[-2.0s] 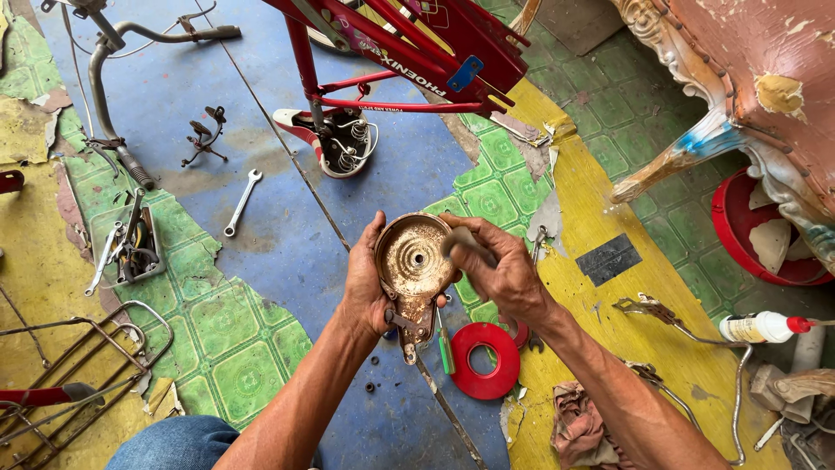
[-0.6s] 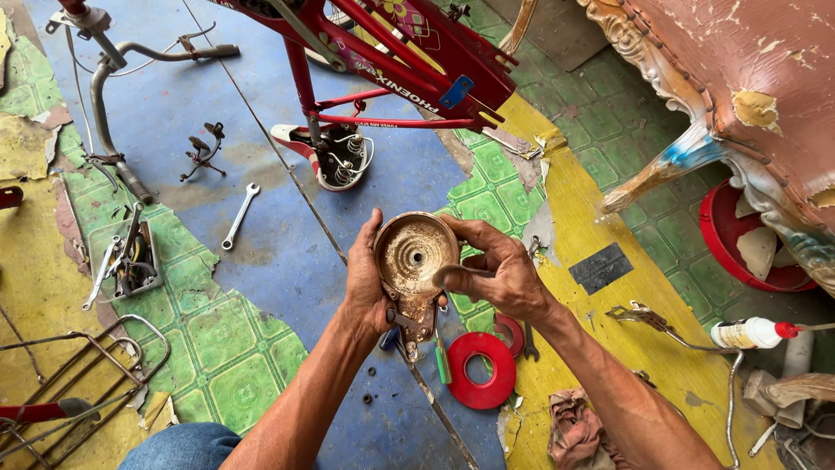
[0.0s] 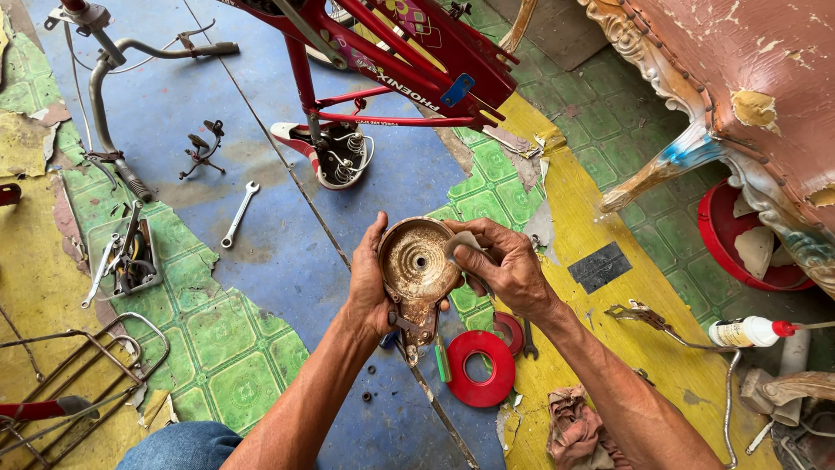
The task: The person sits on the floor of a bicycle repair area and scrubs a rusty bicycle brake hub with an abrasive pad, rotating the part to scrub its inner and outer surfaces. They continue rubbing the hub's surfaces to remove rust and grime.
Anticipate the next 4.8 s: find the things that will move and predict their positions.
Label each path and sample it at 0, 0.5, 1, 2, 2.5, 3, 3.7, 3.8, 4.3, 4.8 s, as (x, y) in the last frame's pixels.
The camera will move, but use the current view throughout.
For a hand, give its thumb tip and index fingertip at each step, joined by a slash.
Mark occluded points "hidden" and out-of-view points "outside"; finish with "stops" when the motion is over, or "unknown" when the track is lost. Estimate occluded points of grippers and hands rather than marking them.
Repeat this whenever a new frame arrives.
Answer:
gray abrasive pad: (463, 244) (462, 246) (449, 272) (465, 244) (455, 269) (457, 262) (453, 271) (460, 251) (464, 245) (465, 261)
right hand: (453, 254)/(443, 226) (450, 263)/(444, 226) (454, 273)/(451, 229) (457, 260)/(449, 229) (456, 273)/(448, 230) (455, 266)/(446, 225) (455, 280)/(448, 225) (452, 265)/(442, 223) (451, 260)/(440, 226) (454, 275)/(447, 230)

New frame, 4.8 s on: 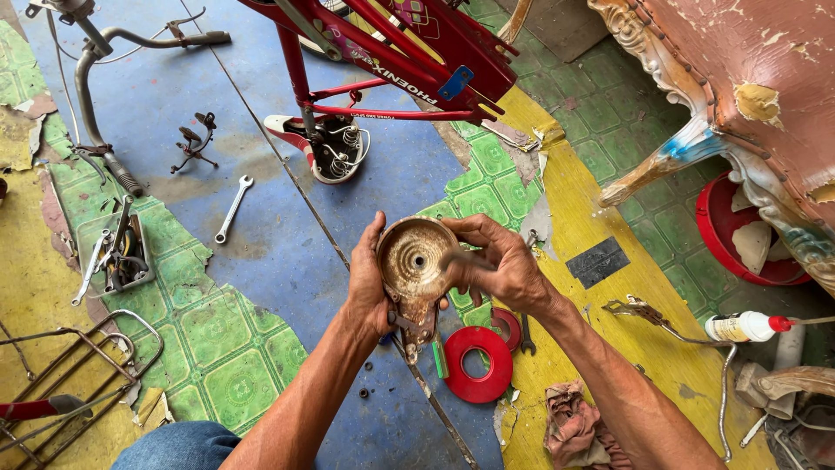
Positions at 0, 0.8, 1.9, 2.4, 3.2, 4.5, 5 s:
rusty metal brake hub housing: (417, 269) (413, 262) (427, 297) (427, 298) (432, 311) (435, 317) (433, 324)
gray abrasive pad: (462, 258) (457, 243) (425, 282) (425, 276) (425, 274) (426, 281) (426, 298)
left hand: (378, 213)/(436, 228) (369, 209)/(434, 223) (402, 223)/(458, 244) (405, 223)/(462, 243) (411, 222)/(458, 244) (418, 224)/(465, 250) (422, 230)/(466, 258)
right hand: (451, 273)/(444, 226) (451, 255)/(447, 225) (422, 288)/(433, 274) (420, 269)/(430, 268) (412, 282)/(427, 277) (415, 288)/(437, 287) (413, 310)/(436, 300)

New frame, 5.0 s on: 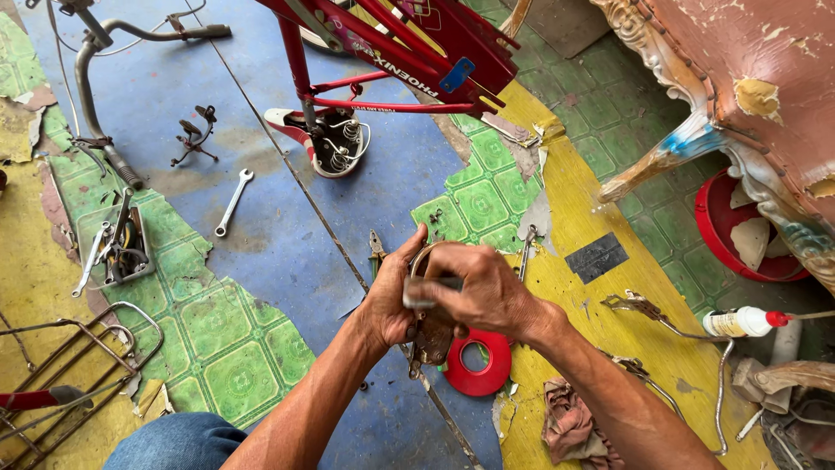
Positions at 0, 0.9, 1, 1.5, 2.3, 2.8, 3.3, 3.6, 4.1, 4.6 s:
rusty metal brake hub housing: (432, 316) (427, 309) (426, 314) (432, 303) (430, 306) (432, 297) (440, 286) (436, 290) (436, 293) (429, 303)
gray abrasive pad: (425, 290) (423, 277) (419, 288) (431, 263) (428, 263) (445, 258) (456, 235) (452, 243) (449, 242) (438, 261)
right hand: (412, 301)/(435, 292) (410, 288)/(432, 283) (405, 292)/(431, 287) (420, 251)/(443, 258) (422, 249)/(442, 254) (427, 245)/(445, 252) (428, 243)/(451, 254) (426, 245)/(444, 254) (428, 244)/(451, 254) (432, 241)/(439, 246)

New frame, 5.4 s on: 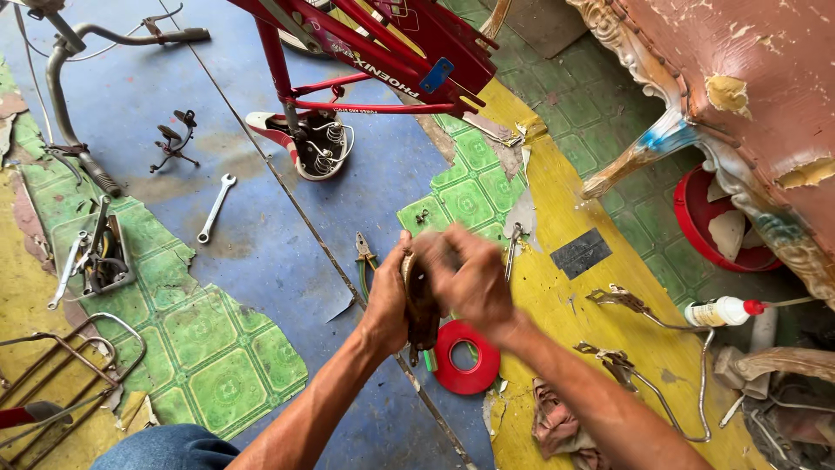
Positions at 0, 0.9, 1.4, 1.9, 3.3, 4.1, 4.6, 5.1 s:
rusty metal brake hub housing: (419, 295) (419, 322) (424, 292) (424, 291) (425, 267) (423, 266) (420, 267) (418, 280)
gray abrasive pad: (436, 248) (421, 272) (441, 244) (439, 239) (453, 234) (448, 240) stops
left hand: (404, 230)/(444, 259) (401, 232)/(442, 238) (407, 231)/(453, 248) (406, 232)/(443, 245) (407, 239)/(437, 231) (401, 239)/(427, 230) (400, 236)/(429, 233) (397, 234)/(437, 254)
right hand: (418, 241)/(432, 244) (408, 245)/(430, 252) (415, 242)/(423, 247) (418, 239)/(439, 251) (431, 237)/(436, 246) (424, 246)/(453, 264) (426, 241)/(452, 262) (426, 230)/(439, 241)

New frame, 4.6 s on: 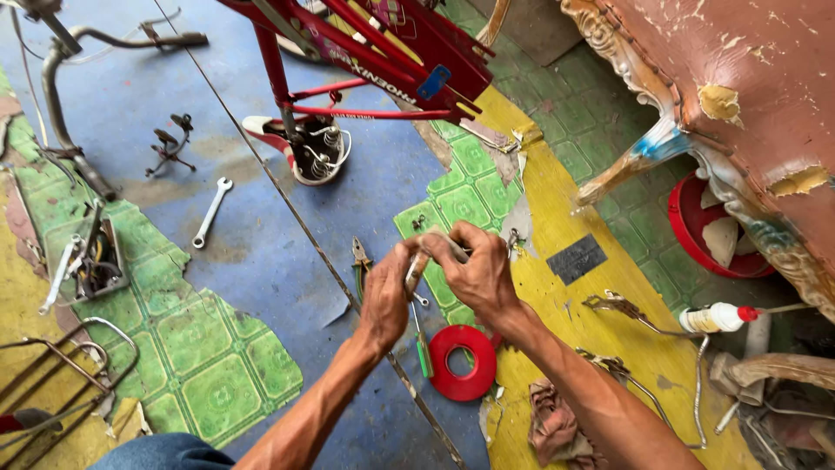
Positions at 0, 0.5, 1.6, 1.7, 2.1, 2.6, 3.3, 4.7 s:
rusty metal brake hub housing: (415, 272) (414, 285) (416, 278) (415, 278) (402, 267) (404, 276) (398, 273) (365, 232)
gray abrasive pad: (445, 243) (440, 244) (459, 231) (461, 231) (454, 239) (455, 246) (442, 263) (415, 277)
left hand: (396, 241)/(424, 238) (393, 238)/(432, 259) (366, 227)/(433, 229) (366, 225)/(434, 228) (335, 218)/(423, 223) (360, 219)/(428, 235) (352, 223)/(415, 230) (301, 217)/(377, 195)
right hand: (421, 246)/(447, 267) (422, 236)/(435, 246) (445, 227)/(464, 239) (448, 226)/(467, 240) (437, 247)/(439, 229) (434, 250)/(440, 250) (423, 268)/(426, 249) (401, 278)/(414, 254)

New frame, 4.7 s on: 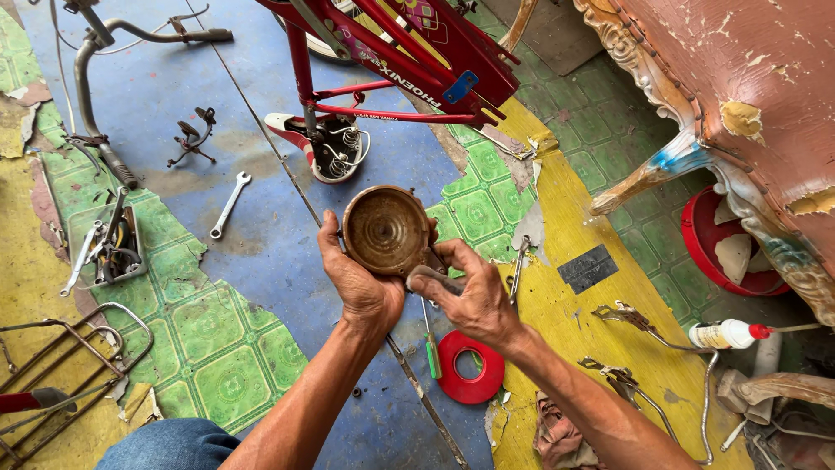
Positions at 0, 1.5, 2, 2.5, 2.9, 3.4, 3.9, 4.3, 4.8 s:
rusty metal brake hub housing: (386, 231) (433, 285) (425, 272) (432, 275) (431, 281) (420, 259) (423, 268) (427, 277) (424, 276)
gray abrasive pad: (432, 278) (449, 260) (434, 281) (458, 247) (450, 252) (486, 234) (473, 251) (472, 251) (474, 259)
left hand: (326, 214)/(400, 196) (403, 229)/(455, 239) (397, 229)/(448, 237) (393, 227)/(445, 236) (403, 233)/(449, 237) (369, 218)/(435, 221) (374, 222)/(434, 227) (387, 231)/(447, 239) (388, 223)/(445, 241)
right hand: (419, 278)/(431, 256) (427, 268)/(449, 267) (431, 277)/(449, 274) (439, 254)/(460, 256) (437, 248)/(448, 250) (473, 227)/(482, 233) (458, 253)/(454, 222) (454, 265)/(448, 232) (463, 263)/(457, 234)

